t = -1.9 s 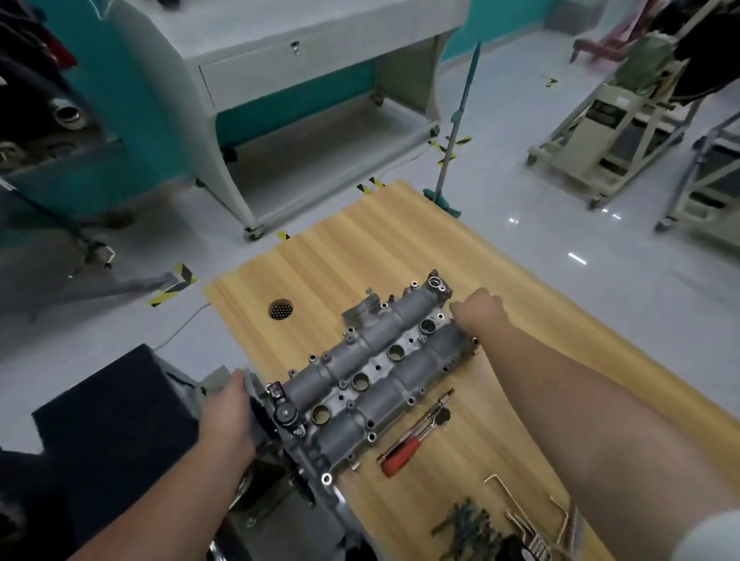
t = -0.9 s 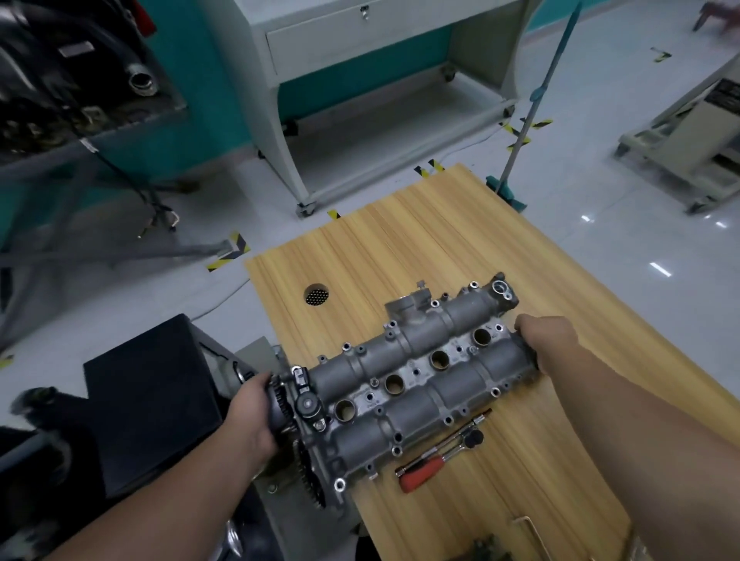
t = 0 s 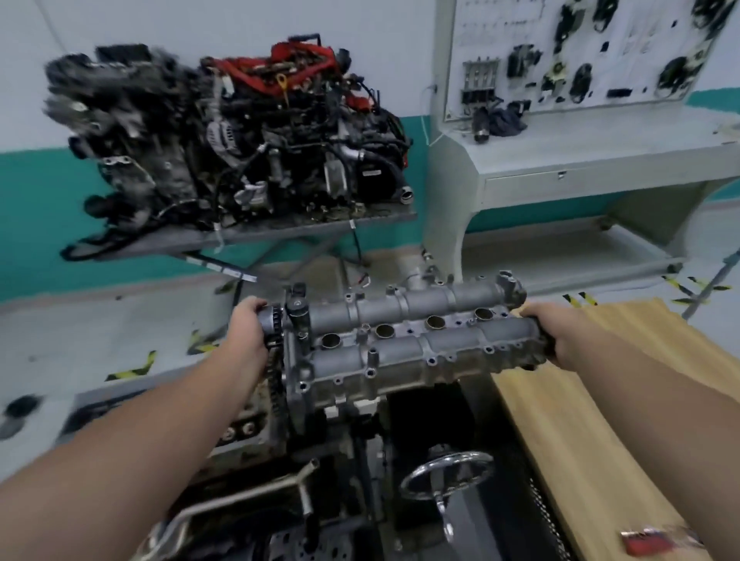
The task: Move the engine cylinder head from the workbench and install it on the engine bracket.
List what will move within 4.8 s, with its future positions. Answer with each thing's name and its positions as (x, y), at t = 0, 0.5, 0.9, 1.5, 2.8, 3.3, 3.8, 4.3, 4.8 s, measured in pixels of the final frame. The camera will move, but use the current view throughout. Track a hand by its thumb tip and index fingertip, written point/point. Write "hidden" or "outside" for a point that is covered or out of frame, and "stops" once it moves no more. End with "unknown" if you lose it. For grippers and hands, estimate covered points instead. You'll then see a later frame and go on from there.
gray metal engine cylinder head: (402, 339) (177, 391) (155, 415) (153, 424) (148, 422) stops
left hand: (266, 302)/(273, 310) (30, 365)/(39, 374) (22, 391)/(33, 399) (14, 411)/(61, 436) (109, 481)/(140, 416) (125, 482)/(142, 417) (162, 474)/(147, 421) (161, 474)/(149, 422) (167, 466)/(150, 419)
right hand: (516, 316)/(520, 322) (292, 364)/(302, 367) (273, 385)/(279, 391) (265, 391)/(271, 398) (267, 389)/(274, 404) (263, 384)/(272, 403) (263, 387)/(271, 403) (259, 388)/(274, 403) (257, 380)/(278, 394)

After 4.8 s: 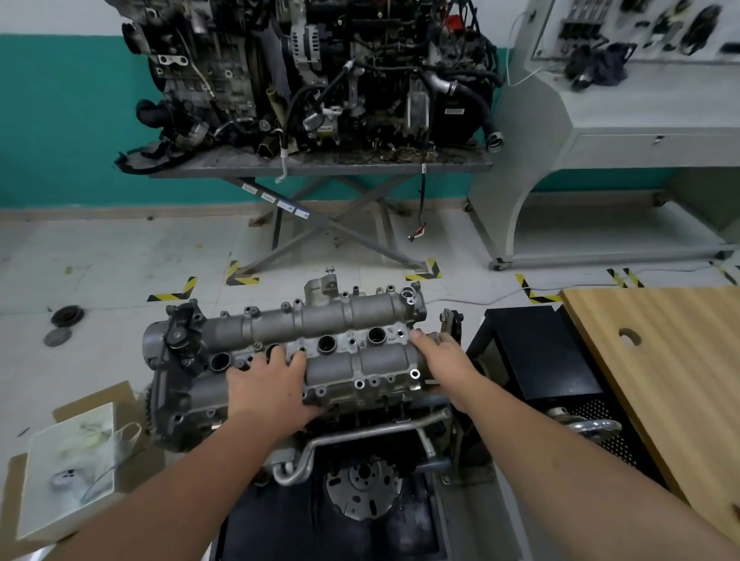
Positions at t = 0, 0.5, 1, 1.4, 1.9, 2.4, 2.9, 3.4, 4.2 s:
gray metal engine cylinder head: (297, 355) (279, 353) (264, 352) (270, 355) (274, 358) (278, 357) (282, 354) (289, 355) (291, 354)
right hand: (410, 329)/(418, 344) (428, 389)/(430, 379) (420, 398)/(417, 380) (413, 348)/(415, 359) (420, 332)/(418, 365) (405, 359)/(413, 361) (401, 372)/(415, 354) (402, 398)/(405, 343) (405, 397)/(406, 339)

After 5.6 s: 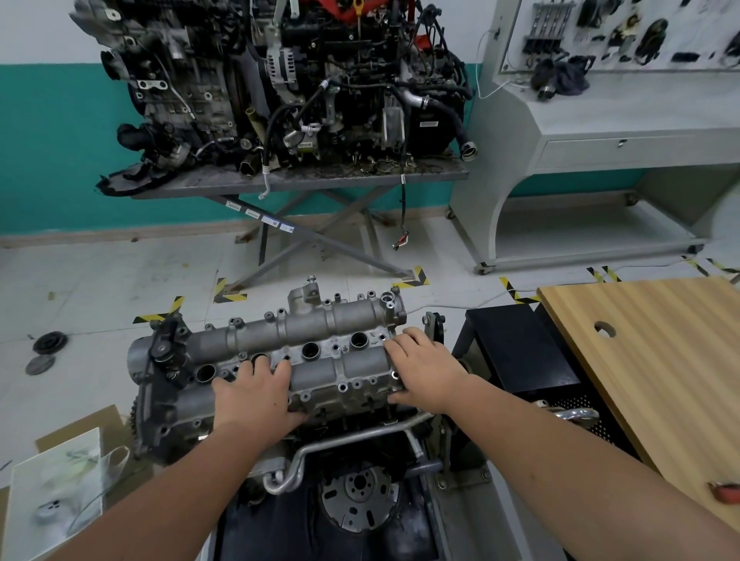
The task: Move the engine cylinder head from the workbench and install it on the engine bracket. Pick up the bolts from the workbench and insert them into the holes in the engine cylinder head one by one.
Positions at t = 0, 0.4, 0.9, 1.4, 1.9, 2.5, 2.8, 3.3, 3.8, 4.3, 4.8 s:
gray metal engine cylinder head: (281, 364) (284, 363) (287, 364) (288, 342) stops
left hand: (311, 408)/(283, 365) (309, 411)/(281, 369) (309, 411)/(280, 371) (379, 378)/(362, 351) (665, 443)/(635, 415) outside outside outside outside outside outside
right hand: (385, 396)/(386, 340) (383, 396)/(385, 339) (384, 396)/(385, 340) (408, 398)/(405, 336) (674, 437)/(676, 418) outside outside outside outside outside outside

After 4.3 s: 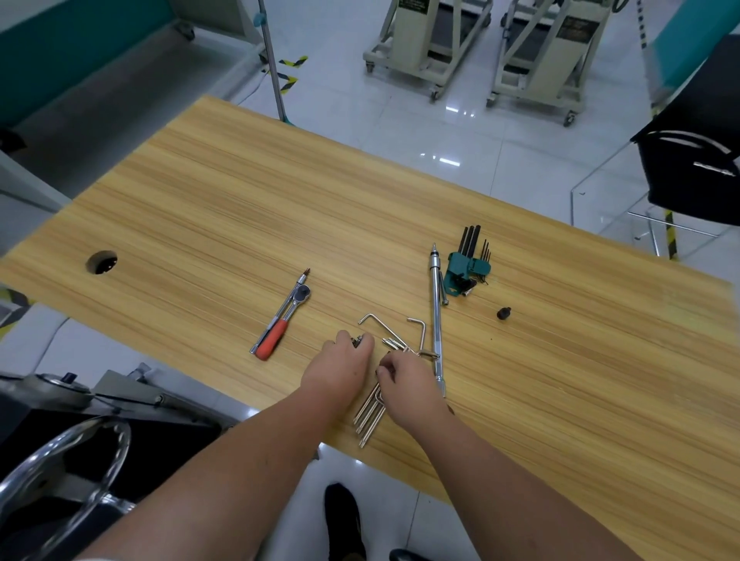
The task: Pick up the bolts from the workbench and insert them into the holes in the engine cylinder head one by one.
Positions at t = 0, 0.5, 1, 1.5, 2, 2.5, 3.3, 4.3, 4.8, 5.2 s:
bunch of dark bolts: (357, 344) (348, 349) (318, 333) (289, 346) (67, 370) outside hidden hidden hidden hidden
single dark bolt: hidden (370, 352) (356, 343) (252, 342) (8, 341) hidden hidden hidden outside outside
left hand: (351, 358)/(360, 341) (349, 360)/(359, 344) (326, 333)/(324, 317) (296, 308)/(292, 312) (21, 321)/(38, 324) unknown
right hand: (383, 364)/(379, 375) (387, 358)/(381, 369) (370, 340)/(363, 332) (321, 332)/(317, 332) (40, 331)/(35, 348) unknown

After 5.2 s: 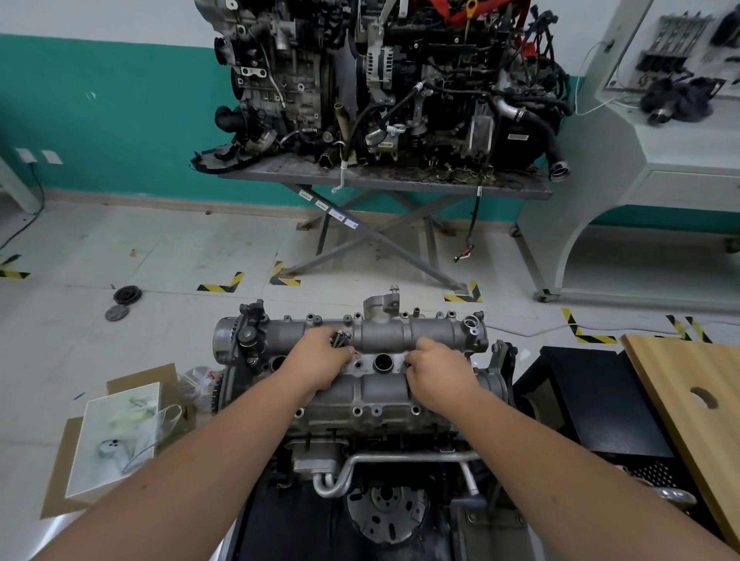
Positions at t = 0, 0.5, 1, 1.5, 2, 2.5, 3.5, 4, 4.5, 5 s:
bunch of dark bolts: (340, 341) (347, 347) (346, 348) (347, 348) (345, 348) (356, 350) (278, 352) (286, 338) (366, 368) (394, 369)
left hand: (349, 348)/(345, 352) (357, 352)/(347, 356) (356, 353)/(348, 358) (356, 353)/(346, 359) (354, 353)/(346, 357) (357, 358)/(348, 362) (296, 352)/(290, 351) (306, 328)/(306, 335) (385, 307)/(402, 339) (414, 316)/(432, 337)
right hand: (411, 359)/(412, 367) (409, 359)/(408, 367) (409, 357)/(412, 371) (410, 356)/(411, 362) (413, 355)/(410, 361) (409, 356)/(407, 360) (354, 376)/(353, 369) (352, 364)/(352, 370) (381, 294)/(368, 325) (407, 330)/(402, 334)

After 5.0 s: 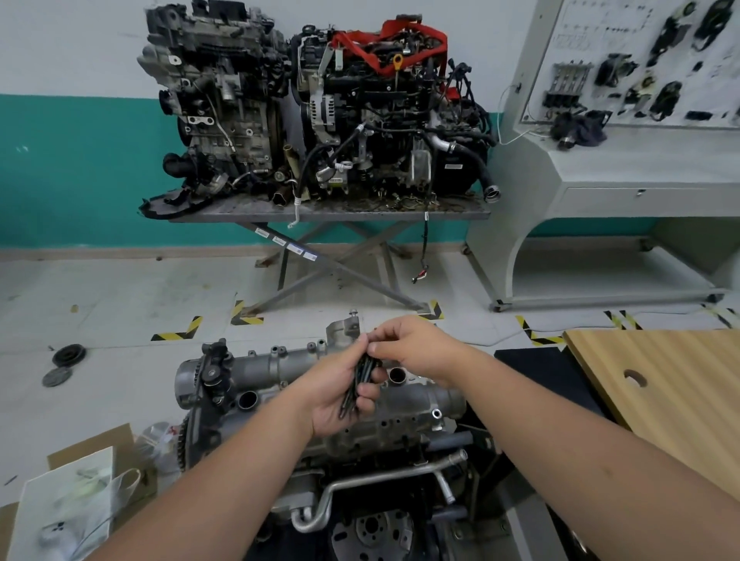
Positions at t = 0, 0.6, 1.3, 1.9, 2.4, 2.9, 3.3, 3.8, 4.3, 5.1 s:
bunch of dark bolts: (357, 385) (371, 367) (371, 369) (372, 370) (372, 380) (360, 393) (363, 401) (328, 408) (322, 410) (301, 395)
single dark bolt: (370, 353) (448, 372) (439, 408) (438, 409) (434, 402) (437, 411) hidden hidden hidden hidden
single dark bolt: hidden hidden hidden hidden hidden hidden (373, 388) (392, 400) (380, 418) (381, 421)
left hand: (371, 333)/(389, 351) (384, 353)/(386, 361) (385, 359)/(391, 367) (386, 360)/(391, 368) (384, 361)/(390, 367) (378, 355)/(388, 364) (375, 361)/(383, 373) (339, 389)/(345, 375) (332, 387)/(338, 377) (317, 370)/(321, 364)
right hand: (366, 348)/(362, 352) (447, 360)/(443, 355) (440, 408)/(438, 418) (441, 405)/(444, 417) (432, 386)/(443, 404) (378, 374)/(374, 373) (378, 380)/(377, 376) (398, 384)/(389, 380) (383, 420)/(379, 419) (380, 415)/(400, 423)

